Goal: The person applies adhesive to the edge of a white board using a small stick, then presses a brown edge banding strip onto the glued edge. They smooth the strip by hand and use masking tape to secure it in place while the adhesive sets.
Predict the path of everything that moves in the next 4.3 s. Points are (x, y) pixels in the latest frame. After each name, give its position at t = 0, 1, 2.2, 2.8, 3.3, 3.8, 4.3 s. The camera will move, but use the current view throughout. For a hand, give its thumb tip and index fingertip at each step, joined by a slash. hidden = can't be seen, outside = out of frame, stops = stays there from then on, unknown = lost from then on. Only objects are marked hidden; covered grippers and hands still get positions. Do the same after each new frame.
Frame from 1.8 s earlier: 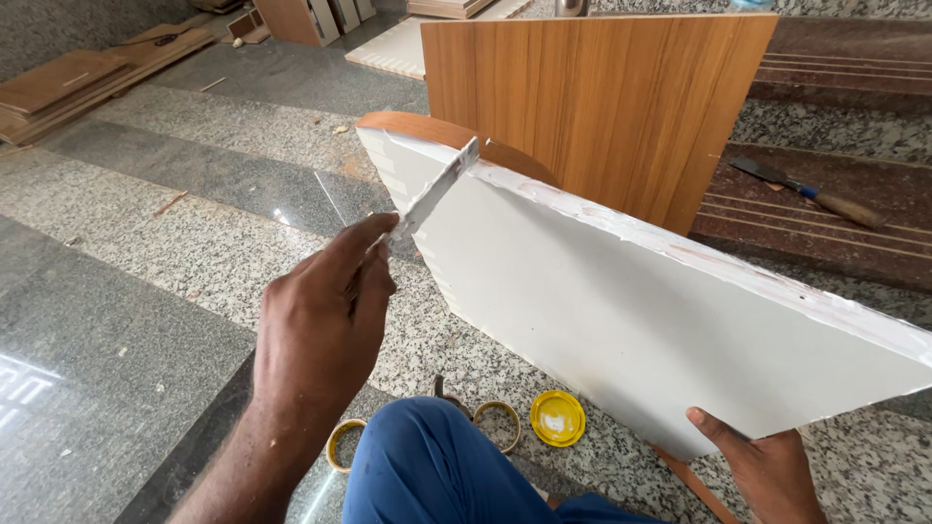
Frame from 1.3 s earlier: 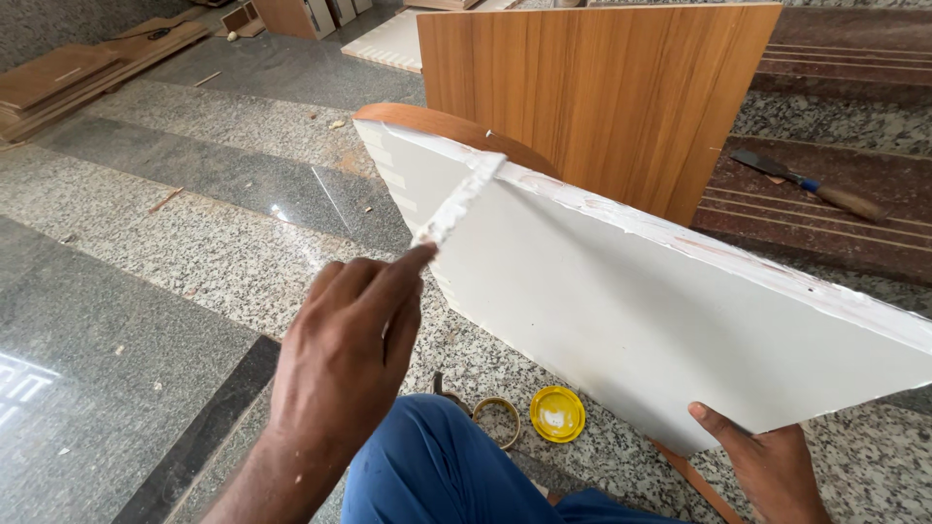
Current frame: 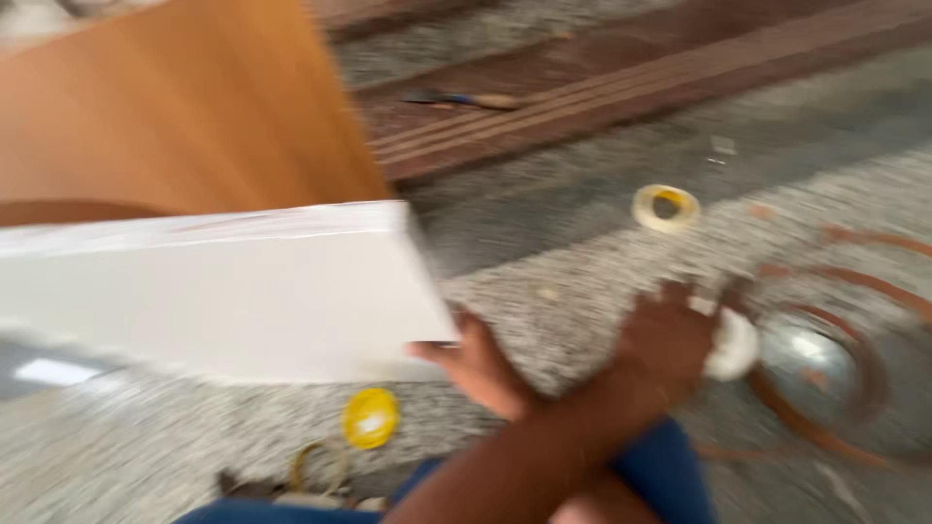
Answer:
white board: (204, 298) (329, 271) (335, 281) (313, 287) (280, 292) (277, 280) (270, 277)
left hand: (734, 356)/(742, 281) (230, 332)/(89, 293) outside (426, 389)/(330, 232) (425, 363)/(308, 250) (315, 294)/(161, 243) (370, 321)/(249, 247)
right hand: (403, 343)/(407, 306) (432, 332)/(458, 302) (440, 328)/(453, 300) (448, 330)/(457, 310) (452, 351)/(460, 346) (431, 342)/(437, 309) (433, 344)/(442, 304)

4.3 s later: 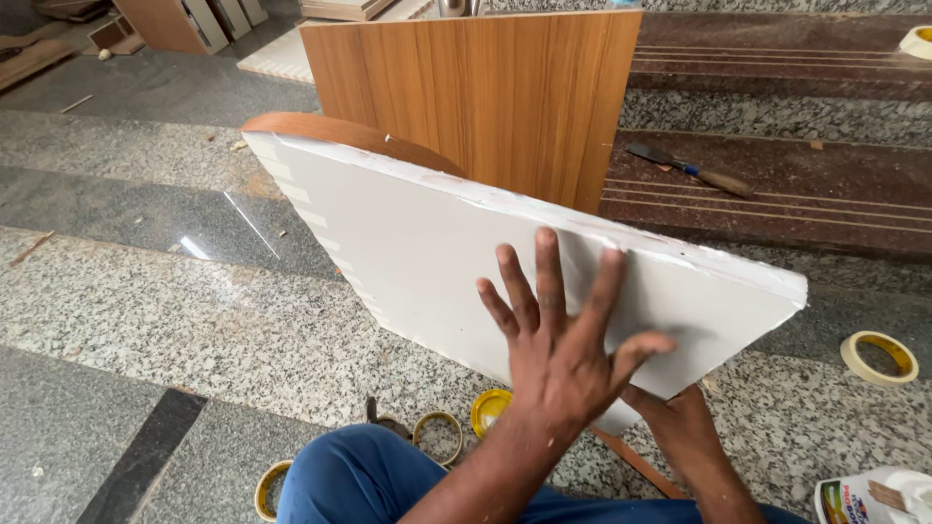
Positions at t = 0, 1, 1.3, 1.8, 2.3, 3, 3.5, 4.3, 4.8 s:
white board: (495, 262) (538, 277) (536, 276) (525, 279) (489, 272) (490, 286) (474, 272) (514, 291) (525, 284)
left hand: (663, 344)/(602, 241) (579, 300)/(480, 213) (563, 361)/(483, 264) (611, 336)/(527, 235) (640, 301)/(529, 187) outside/(786, 262) (745, 348)/(602, 226) (501, 204)/(434, 103) (348, 249)/(230, 210)
right hand: (622, 385)/(634, 353) (621, 386)/(631, 369) (622, 383)/(628, 372) (621, 383)/(628, 366) (614, 378)/(622, 360) (614, 381)/(616, 359) (610, 383)/(614, 362) (617, 386)/(624, 368) (637, 387)/(653, 357)

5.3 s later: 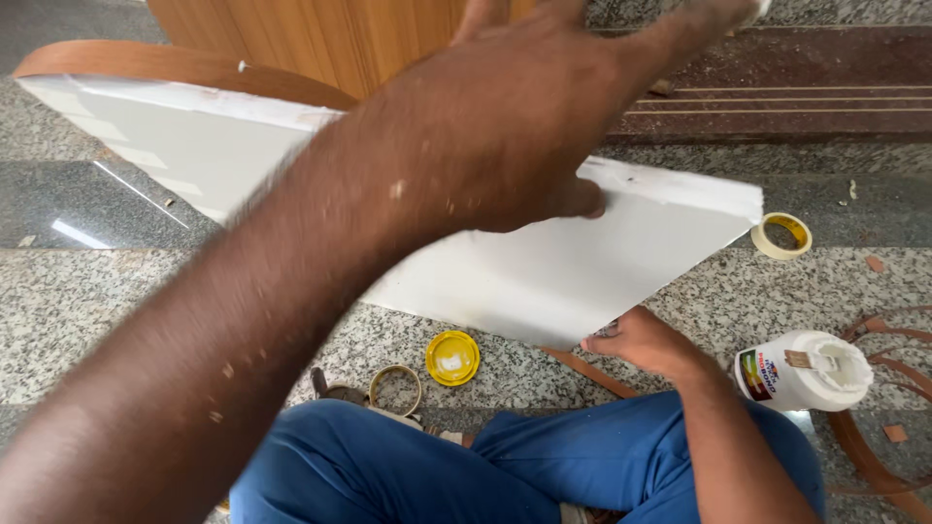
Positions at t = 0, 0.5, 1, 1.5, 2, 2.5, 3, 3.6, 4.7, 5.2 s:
white board: (451, 240) (466, 254) (467, 228) (412, 239) (367, 226) (403, 251) (412, 251) (398, 235) (482, 222) (479, 247)
brown edge banding strip: (269, 80) (269, 80) (269, 80) (326, 78) (346, 22) (349, 75) (361, 121) (343, 116) (483, 94) (501, 136)
left hand: (588, 199)/outside (594, 215)/(768, 81) (598, 236)/(782, 81) (587, 247)/(663, 46) (593, 262)/(616, 119) (494, 254)/(484, 171) (61, 16)/(88, 6) (21, 1)/outside (158, 111)/(92, 17) (158, 140)/(137, 45)
right hand: (569, 343)/(575, 303) (560, 316)/(558, 332) (603, 248)/(586, 250) (537, 107)/(521, 90) (555, 107)/(541, 62) (623, 171)/(615, 124) (645, 248)/(648, 208) (650, 255)/(656, 208) (847, 159)/(840, 130) unknown

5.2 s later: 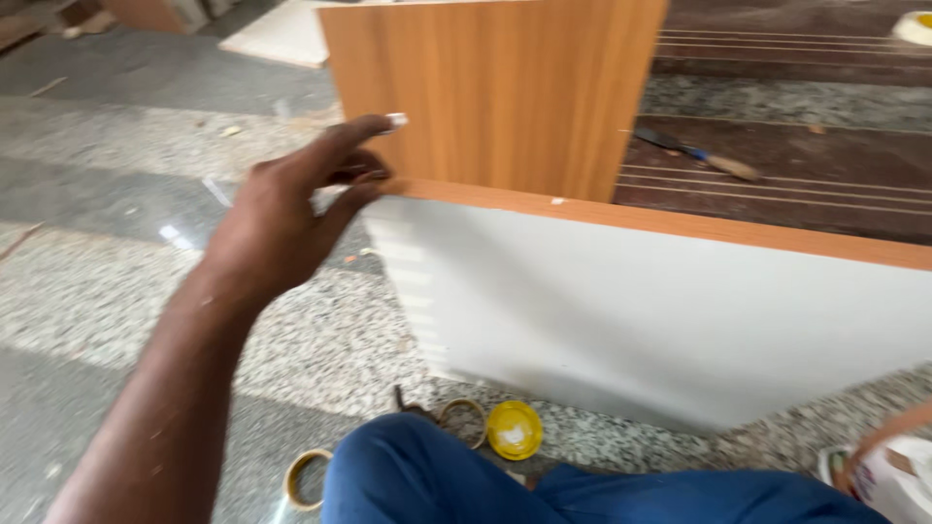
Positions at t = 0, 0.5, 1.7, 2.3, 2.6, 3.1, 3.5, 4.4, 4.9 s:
white board: (626, 313) (619, 338) (637, 323) (593, 318) (592, 308) (619, 307) (638, 310) (591, 316) (504, 320)
brown edge banding strip: (648, 218) (624, 225) (674, 225) (633, 225) (632, 219) (632, 210) (652, 215) (599, 189) (584, 199)
left hand: (374, 192)/(380, 124) (372, 199)/(381, 122) (373, 189)/(350, 94) (348, 188)/(347, 159) (342, 186)/(344, 162) (351, 182)/(351, 136) (385, 203)/(381, 110) (374, 201)/(362, 97) (349, 211)/(362, 117)

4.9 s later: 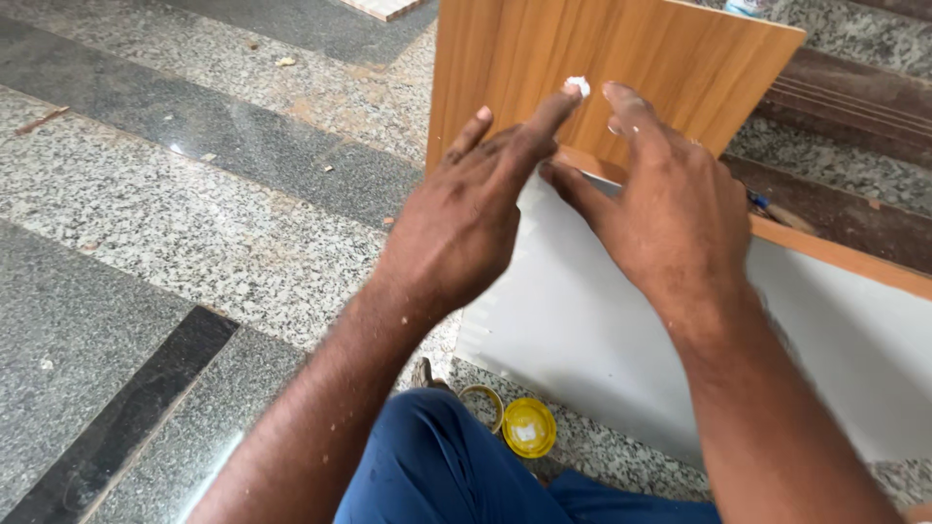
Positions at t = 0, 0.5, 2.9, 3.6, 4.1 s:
white board: (677, 327) (653, 331) hidden (669, 316) (679, 315)
brown edge banding strip: (757, 227) (763, 231) hidden (656, 176) (686, 190)
left hand: (492, 181)/(562, 91) (482, 198)/(552, 98) unknown
right hand: (550, 188)/(627, 92) (581, 178)/(628, 75) outside (700, 132)/(705, 134) (701, 142)/(704, 159)

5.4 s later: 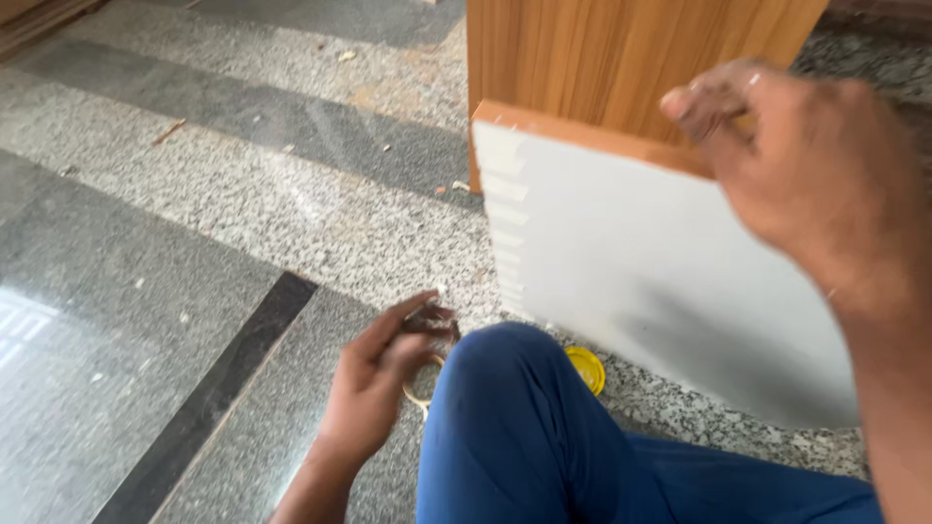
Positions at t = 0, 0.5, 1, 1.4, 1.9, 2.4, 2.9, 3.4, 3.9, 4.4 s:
white board: (670, 269) (672, 258) (675, 247) (677, 237) stops
brown edge banding strip: (663, 153) (673, 145) (683, 136) (691, 130) stops
masking tape roll: (425, 380) (426, 371) (406, 243) (520, 192) (521, 176) (561, 269) (555, 256) (547, 210) (543, 168) (543, 179)
crumpled scrap of masking tape: hidden hidden hidden hidden (627, 142) (741, 10) (688, 53) hidden hidden hidden
left hand: (404, 336)/(431, 304) (430, 392)/(423, 373) (410, 277)/(408, 236) (539, 227)/(531, 198) (575, 183)/(549, 195) (539, 234)/(567, 255) (550, 273)/(564, 280) (568, 251)/(585, 237) (567, 217)/(572, 191) (573, 232)/(579, 193)

